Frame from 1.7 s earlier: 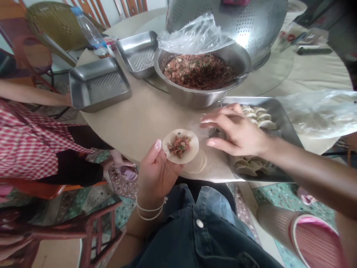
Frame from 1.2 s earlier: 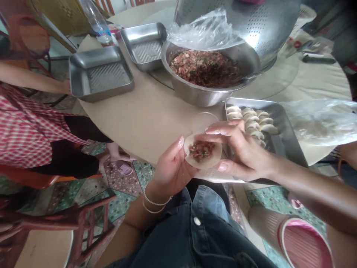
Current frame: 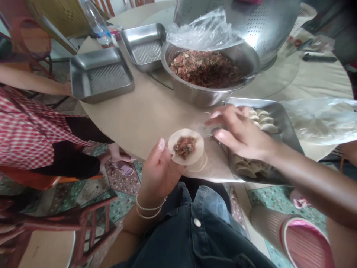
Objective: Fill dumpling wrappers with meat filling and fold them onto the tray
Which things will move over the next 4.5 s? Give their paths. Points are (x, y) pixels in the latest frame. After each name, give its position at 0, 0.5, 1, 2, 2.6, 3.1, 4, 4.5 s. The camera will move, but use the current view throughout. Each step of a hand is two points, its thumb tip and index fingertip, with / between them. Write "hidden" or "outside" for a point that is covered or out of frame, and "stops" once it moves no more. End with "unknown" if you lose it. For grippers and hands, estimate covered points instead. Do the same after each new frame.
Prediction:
round dumpling wrapper with meat filling: (186, 147) (194, 148) (197, 146) (210, 159) (217, 161) (218, 150) (215, 156) (214, 152)
left hand: (164, 137)/(190, 130) (170, 136)/(200, 129) (167, 135)/(204, 127) (182, 138)/(220, 139) (196, 149)/(226, 147) (190, 142)/(219, 135) (196, 153)/(221, 139) (225, 172)/(212, 133)
right hand: (214, 143)/(205, 124) (212, 171)/(202, 134) (213, 218)/(198, 177) unknown

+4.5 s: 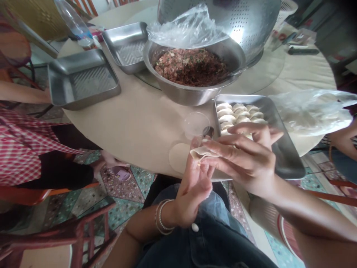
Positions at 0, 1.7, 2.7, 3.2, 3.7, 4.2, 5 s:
round dumpling wrapper with meat filling: (203, 154) (200, 161) (189, 158) (195, 161) (195, 169) (191, 168) (202, 176)
left hand: (213, 175)/(201, 134) (195, 162)/(199, 153) (186, 152)/(194, 154) (187, 158)/(190, 146) (183, 151)/(203, 148) (183, 150)/(201, 147) (192, 152)/(221, 154)

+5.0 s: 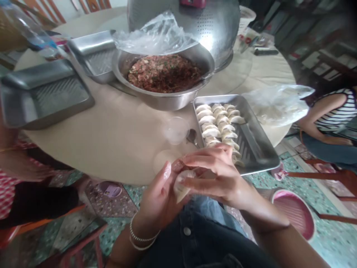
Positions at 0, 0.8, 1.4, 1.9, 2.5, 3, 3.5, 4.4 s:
round dumpling wrapper with meat filling: (184, 185) (237, 123) (240, 128) stops
round dumpling wrapper: hidden (170, 165) (170, 165) (165, 167) (166, 167) (157, 162) (163, 163) (166, 167)
metal filling spoon: (205, 77) (205, 77) (205, 77) (205, 77) (205, 77) (205, 77) (194, 75) (174, 66)
left hand: (171, 161)/(199, 160) (158, 163)/(154, 150) (164, 158)/(164, 155) (161, 174)/(157, 163) (145, 164)/(157, 155) (135, 157)/(148, 146) (144, 156)/(154, 147) (149, 159)/(155, 151)
right hand: (191, 187)/(180, 184) (242, 120)/(239, 120) (180, 173)/(173, 161) (175, 168)/(168, 163) (177, 183)/(166, 184) (215, 133)/(214, 103) (188, 64)/(195, 68) (178, 48)/(179, 62)

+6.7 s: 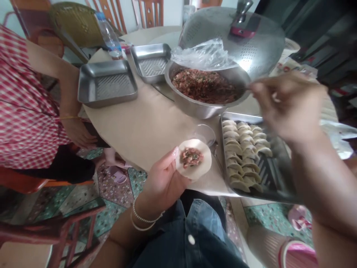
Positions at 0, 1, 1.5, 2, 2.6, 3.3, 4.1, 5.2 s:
round dumpling wrapper: (193, 159) (183, 155) (190, 160) (177, 156) (178, 159) (189, 159) (179, 157) (201, 172)
left hand: (179, 147)/(198, 141) (168, 147)/(185, 136) (175, 148)/(194, 144) (162, 148)/(180, 141) (162, 148)/(185, 143) (170, 148)/(199, 143) (158, 145)/(186, 138) (181, 154)/(208, 153)
right hand: (246, 88)/(238, 93) (210, 195)/(204, 152) (211, 186)/(207, 143) (205, 167)/(201, 137) (200, 154)/(198, 135) (195, 226)/(181, 178) (207, 182)/(200, 149) (215, 188)/(209, 187)

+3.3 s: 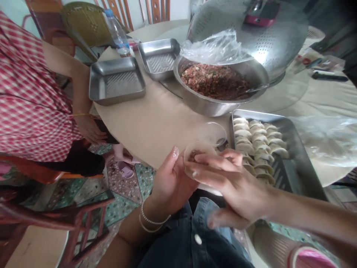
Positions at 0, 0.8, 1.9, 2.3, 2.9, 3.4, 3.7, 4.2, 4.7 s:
round dumpling wrapper: (199, 158) (188, 155) (212, 171) (210, 170) (209, 174) (212, 176) (213, 172) (215, 165) (209, 164)
left hand: (179, 146)/(210, 142) (166, 143)/(196, 136) (191, 152)/(219, 152) (193, 155)/(216, 153) (193, 154)/(218, 154) (195, 160)/(230, 167) (197, 155)/(221, 145) (192, 167)/(219, 151) (200, 166)/(204, 145)
right hand: (207, 227)/(191, 177) (219, 183)/(210, 148) (226, 189)/(220, 187) (218, 191)/(217, 196) (219, 189)/(217, 190) (214, 177)/(220, 159) (221, 176)/(221, 174) (219, 167)/(221, 161) (223, 166)/(222, 163)

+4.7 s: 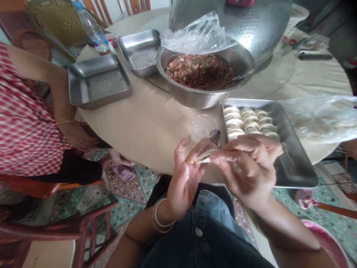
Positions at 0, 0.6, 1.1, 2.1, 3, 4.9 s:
round dumpling wrapper: (201, 158) (203, 161) (201, 169) (199, 164) (196, 161) (213, 186)
left hand: (191, 162)/(194, 139) (218, 181)/(204, 139) (212, 176)/(211, 150) unknown
right hand: (215, 158)/(214, 156) (208, 162)/(204, 161) (211, 166)/(203, 164) (192, 223)/(193, 159) (192, 209)/(212, 150) unknown

